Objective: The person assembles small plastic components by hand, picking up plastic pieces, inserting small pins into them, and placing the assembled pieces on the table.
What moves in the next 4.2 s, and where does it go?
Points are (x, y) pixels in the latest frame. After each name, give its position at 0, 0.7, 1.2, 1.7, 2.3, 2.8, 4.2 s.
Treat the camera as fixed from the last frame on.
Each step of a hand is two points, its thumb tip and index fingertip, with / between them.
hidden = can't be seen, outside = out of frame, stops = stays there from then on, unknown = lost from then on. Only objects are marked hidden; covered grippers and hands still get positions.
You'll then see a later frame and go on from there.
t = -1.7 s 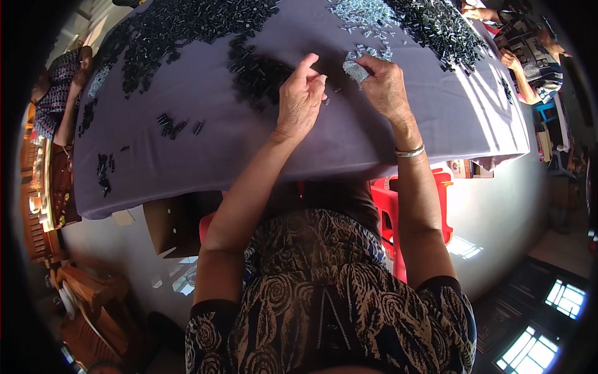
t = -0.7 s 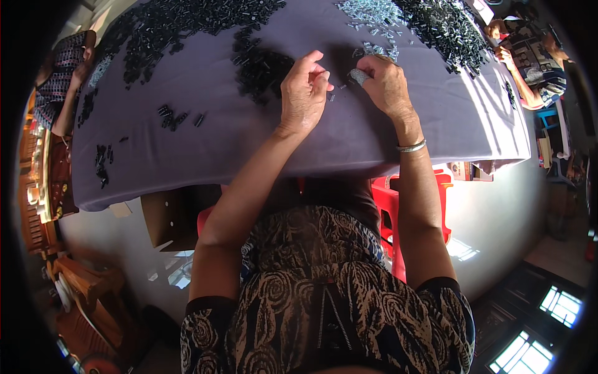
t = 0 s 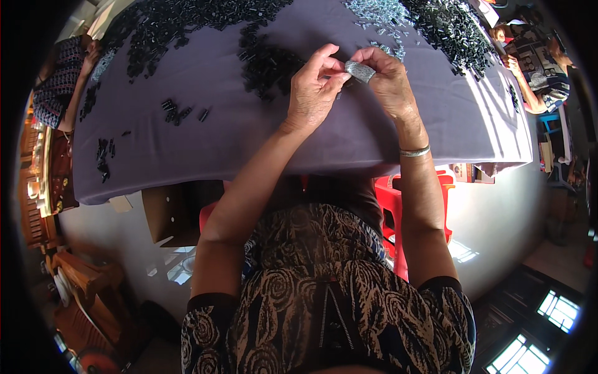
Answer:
left hand: (347, 76)/(338, 49) (346, 81)/(348, 62) (341, 74)/(339, 56) (337, 73)/(336, 52) (333, 69)/(328, 50) (322, 65)/(316, 49) (347, 80)/(344, 57)
right hand: (361, 71)/(352, 61) (352, 77)/(352, 58) (367, 65)/(370, 52) (344, 72)/(345, 74) (359, 66)/(358, 58) (402, 70)/(396, 61) (352, 70)/(348, 72)

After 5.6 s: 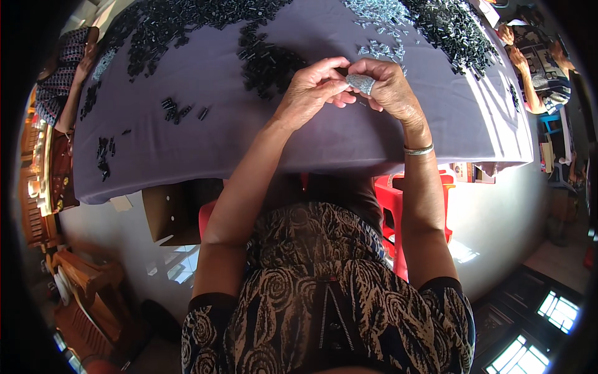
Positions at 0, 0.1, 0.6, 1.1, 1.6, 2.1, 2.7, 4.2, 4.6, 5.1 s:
left hand: (344, 82)/(348, 63) (342, 79)/(347, 61) (333, 75)/(333, 59) (324, 67)/(323, 52) (324, 69)/(324, 54) (326, 68)/(325, 55) (345, 82)/(349, 61) (343, 78)/(333, 50) (345, 79)/(334, 52) (347, 86)/(346, 59)
right hand: (353, 81)/(348, 77) (350, 81)/(348, 79) (373, 83)/(360, 79) (416, 65)/(411, 58) (397, 78)/(396, 74) (398, 80)/(392, 73) (376, 90)/(369, 82) (351, 84)/(356, 83) (360, 84)/(361, 80) (391, 65)/(386, 51)

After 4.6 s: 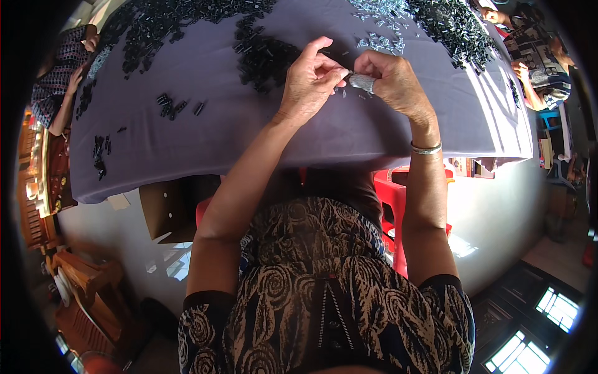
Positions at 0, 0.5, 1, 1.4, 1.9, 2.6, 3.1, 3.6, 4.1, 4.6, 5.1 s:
small black plastic piece: (349, 73) (350, 78) (343, 64) (337, 63) hidden hidden hidden hidden (200, 108) stops
small black plastic piece: hidden hidden hidden hidden hidden hidden hidden hidden (276, 101) (292, 107) (279, 107)
left hand: (343, 72)/(332, 45) (346, 79)/(344, 51) (342, 66)/(329, 37) (340, 62)/(323, 35) (335, 71)/(330, 45) (199, 90)/(202, 84) (223, 103)/(224, 98) (225, 102)/(227, 97) (267, 107)/(267, 91) (290, 114)/(289, 98) (279, 112)/(284, 100)
right hand: (359, 77)/(360, 73) (391, 58)/(386, 43) (355, 64)/(350, 77) (349, 59)/(346, 77) (384, 43)/(378, 56) (351, 53)/(351, 66) (306, 78)/(299, 70) (291, 82)/(286, 81) (291, 101)/(281, 91) (299, 110)/(288, 87) (341, 68)/(338, 58)

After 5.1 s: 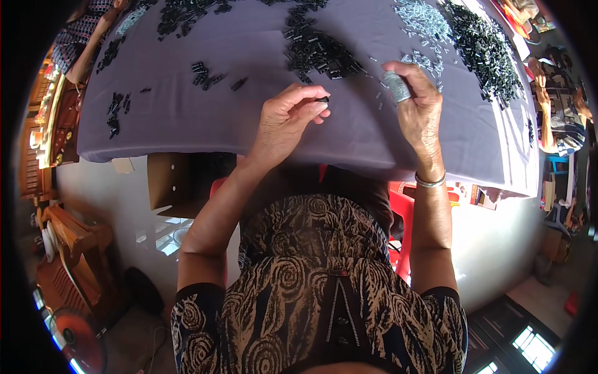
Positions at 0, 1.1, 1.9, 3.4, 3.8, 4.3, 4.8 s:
small black plastic piece: (322, 100) (330, 101) (330, 102) (260, 99) (284, 71) (294, 76) (303, 79)
left hand: (322, 105)/(329, 94) (328, 105)/(333, 98) (331, 107)/(332, 98) (258, 105)/(261, 99) (284, 76)/(284, 70) (293, 82)/(294, 74) (301, 85)/(304, 76)
right hand: (389, 78)/(388, 68) (386, 109)/(384, 102) (341, 99)/(342, 90) (354, 62)/(345, 54) (331, 77)/(325, 70) (321, 85)/(324, 82) (329, 88)/(332, 85)

